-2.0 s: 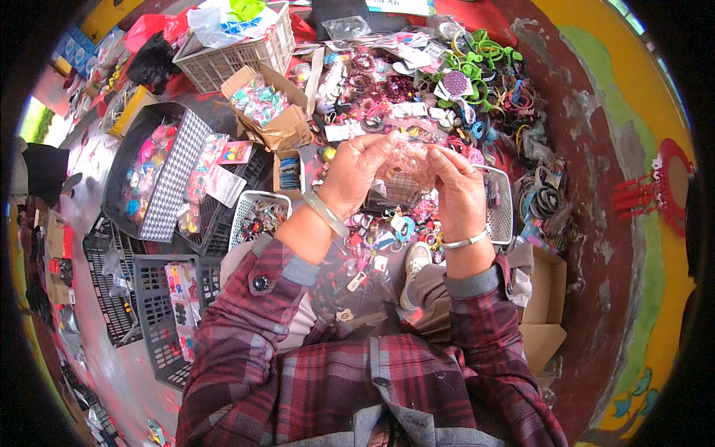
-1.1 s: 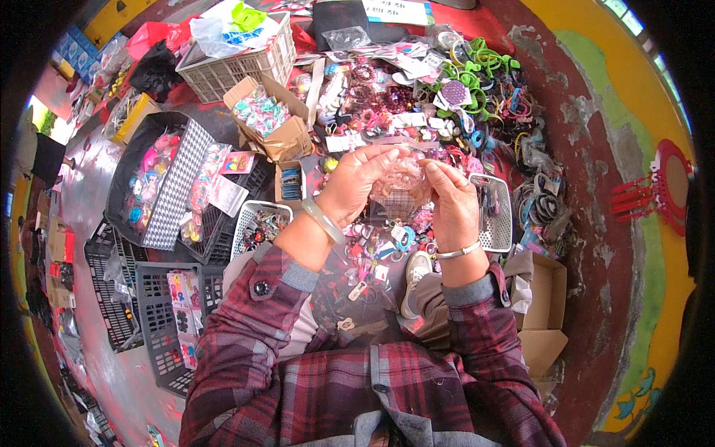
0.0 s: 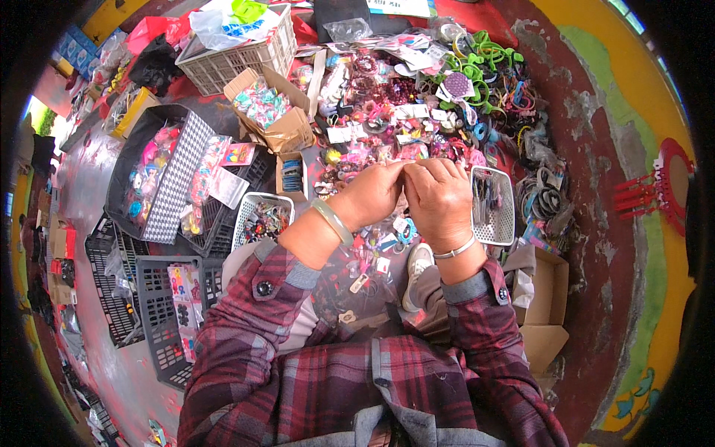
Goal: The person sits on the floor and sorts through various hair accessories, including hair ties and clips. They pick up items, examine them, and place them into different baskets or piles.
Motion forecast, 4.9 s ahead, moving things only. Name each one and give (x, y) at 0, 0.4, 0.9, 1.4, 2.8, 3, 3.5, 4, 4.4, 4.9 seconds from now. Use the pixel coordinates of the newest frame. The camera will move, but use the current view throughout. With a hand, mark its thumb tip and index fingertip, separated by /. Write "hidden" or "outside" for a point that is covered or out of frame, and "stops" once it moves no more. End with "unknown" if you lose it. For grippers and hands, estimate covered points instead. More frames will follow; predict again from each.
pink scrunchie in clear bag: (402, 196) (404, 199) (403, 193) (374, 172) (403, 186) (404, 193) (411, 197) (415, 203) (413, 198) (412, 189)
thin clear adhesive backing strip: hidden hidden (452, 155) (426, 207) hidden hidden hidden hidden hidden hidden
left hand: (406, 179)/(416, 167) (407, 184)/(422, 169) (397, 165)/(413, 160) (360, 131)/(377, 129) (389, 150)/(399, 151) (387, 153)/(398, 150) (378, 150)/(388, 151) (379, 153)/(388, 159) (397, 162)/(392, 157) (392, 155)/(401, 141)
right hand: (413, 176)/(415, 173) (419, 174)/(422, 173) (481, 147)/(480, 143) (443, 213)/(434, 206) (439, 167)/(433, 161) (437, 168)/(434, 156) (447, 163)/(442, 157) (452, 165)/(450, 164) (446, 161)/(448, 156) (450, 160)/(444, 157)

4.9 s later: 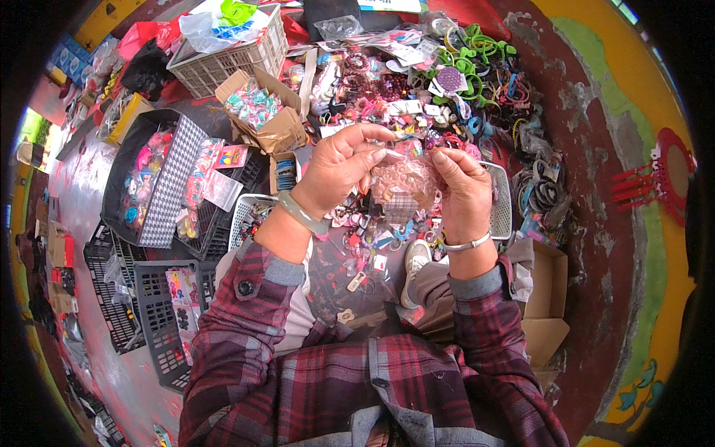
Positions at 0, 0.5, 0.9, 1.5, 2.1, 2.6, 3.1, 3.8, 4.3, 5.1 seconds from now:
pink scrunchie in clear bag: (403, 186) (401, 194) (405, 201) (408, 190) (409, 179) (405, 178) (399, 175) (241, 116) (141, 259) (148, 178)
left hand: (381, 152)/(390, 137) (400, 182)/(404, 165) (394, 178)/(396, 177) (385, 149)/(389, 161) (408, 176)/(420, 166) (401, 171)/(415, 163) (400, 176)/(413, 169) (220, 132)/(236, 124) (140, 268)/(141, 265) (141, 183)/(141, 183)
right hand: (441, 155)/(435, 152) (409, 176)/(410, 167) (426, 169)/(423, 164) (445, 158)/(439, 155) (448, 151)/(440, 150) (459, 148)/(452, 148) (442, 154)/(433, 154) (361, 210)/(364, 206) (338, 242)/(343, 235) (370, 245)/(378, 245)

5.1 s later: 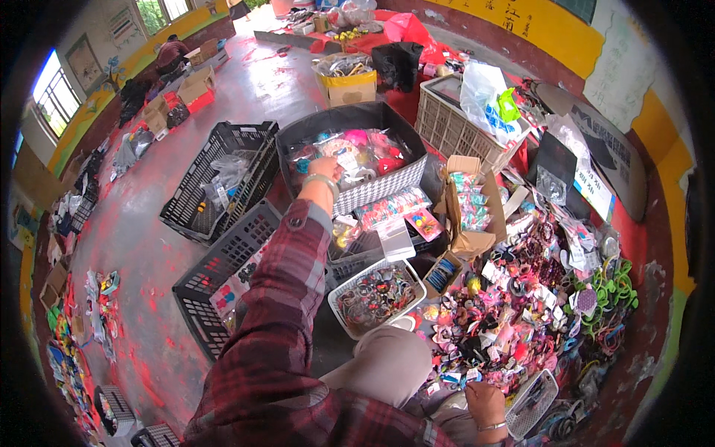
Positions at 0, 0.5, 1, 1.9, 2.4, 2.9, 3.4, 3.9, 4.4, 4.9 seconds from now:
pink scrunchie in clear bag: (347, 162) (354, 159) (366, 159) stops
left hand: (336, 157)/(336, 158) (347, 166)/(333, 162) (396, 176)/(403, 179) outside (448, 399)/(471, 381) (483, 366)/(486, 355) (401, 267)/(400, 260) (348, 246)/(346, 248) (454, 327)/(462, 322) unknown
right hand: (468, 389)/(470, 391) (466, 393)/(471, 396) (530, 386)/(513, 382) (543, 423)/(535, 402) (554, 438)/(560, 423) (561, 445)/(563, 430) (557, 430)/(557, 417) (547, 407)/(545, 395) (557, 398)/(552, 396) (550, 413)/(544, 412)

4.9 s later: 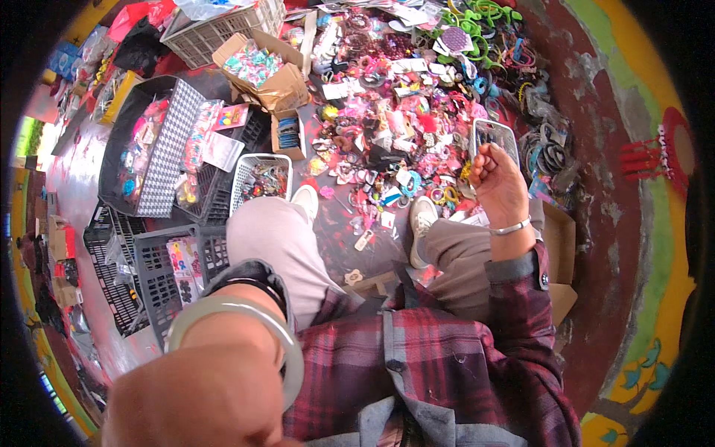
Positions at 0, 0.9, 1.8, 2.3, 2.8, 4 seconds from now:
blue scrunchie with tag: (408, 183) (408, 183) (413, 184) (429, 144) (446, 98) (483, 74)
black and white bunny hair clip: (383, 159) (383, 159) (383, 159) (383, 159) (383, 159) (402, 125)
left hand: outside (217, 426)/(219, 421) (175, 377)/(155, 345) unknown
right hand: (496, 145)/(485, 148) (436, 165)/(436, 161) (420, 179)/(419, 175) (444, 137)/(445, 134) (467, 93)/(458, 87) (501, 88)/(495, 80)

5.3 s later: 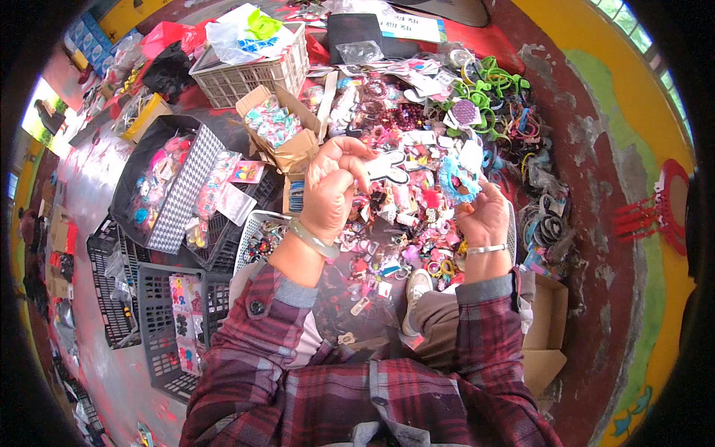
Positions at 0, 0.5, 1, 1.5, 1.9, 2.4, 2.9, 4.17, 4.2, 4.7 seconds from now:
blue scrunchie with tag: (459, 179) (420, 257) (421, 249) (453, 230) (429, 241) (426, 234) (425, 216) (389, 219) (392, 215) (397, 221)
black and white bunny hair clip: (383, 168) (392, 183) (403, 168) (437, 156) (409, 166) (389, 165) (423, 168) hidden hidden hidden
left hand: (354, 178)/(363, 147) (377, 183)/(384, 146) (399, 174)/(401, 174) (364, 172)/(363, 170) (374, 167)/(373, 148) (373, 162)/(385, 165) (414, 201)/(414, 197) (398, 209)/(404, 202) stops
right hand: (482, 175)/(473, 169) (414, 193)/(399, 199) (420, 187)/(409, 190) (456, 177)/(442, 184) (431, 182)/(418, 183) (431, 178)/(419, 183) (445, 171)/(432, 173) (435, 185)/(430, 184) (450, 188)/(443, 184) (550, 336)/(553, 332)

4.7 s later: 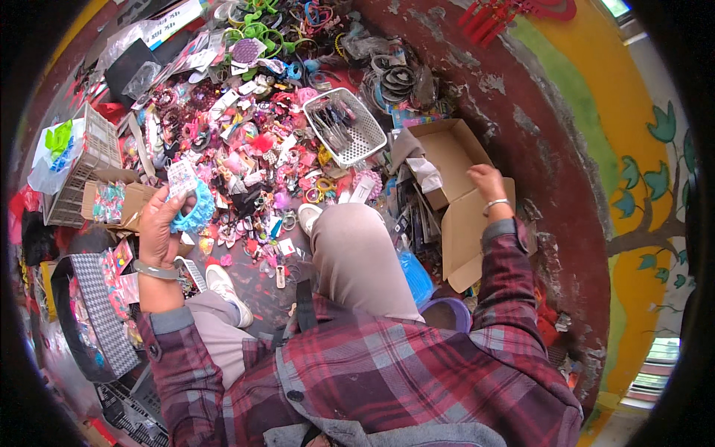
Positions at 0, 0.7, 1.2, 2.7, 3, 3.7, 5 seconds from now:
blue scrunchie with tag: (192, 206) (212, 205) (199, 219) (186, 233) (172, 213) (137, 207) (144, 195)
white wiping cloth: (425, 173) (440, 155) (154, 195) (144, 213) (205, 152) (181, 148) (144, 201)
left hand: (180, 195)/(185, 184) (196, 193)/(204, 179) (193, 196)/(192, 177) (175, 206)/(175, 185) (168, 205)/(167, 187) (164, 223)/(158, 208) (160, 197)/(161, 186)
right hand: (469, 172)/(470, 166) (458, 148)/(455, 147) (188, 180)/(178, 169) (179, 200)/(168, 194) (220, 125)/(216, 121) (215, 137)/(211, 128) (179, 197)/(168, 198)

